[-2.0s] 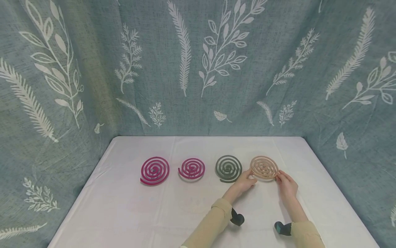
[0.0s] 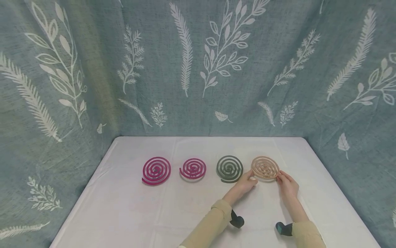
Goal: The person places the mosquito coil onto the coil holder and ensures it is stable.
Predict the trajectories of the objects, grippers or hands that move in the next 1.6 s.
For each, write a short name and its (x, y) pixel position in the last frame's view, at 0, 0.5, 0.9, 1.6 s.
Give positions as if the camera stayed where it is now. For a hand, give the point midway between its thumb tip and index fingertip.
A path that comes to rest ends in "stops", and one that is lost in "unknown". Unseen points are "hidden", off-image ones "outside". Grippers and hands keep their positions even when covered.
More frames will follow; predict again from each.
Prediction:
left hand: (246, 172) (244, 175) (242, 180) (218, 167)

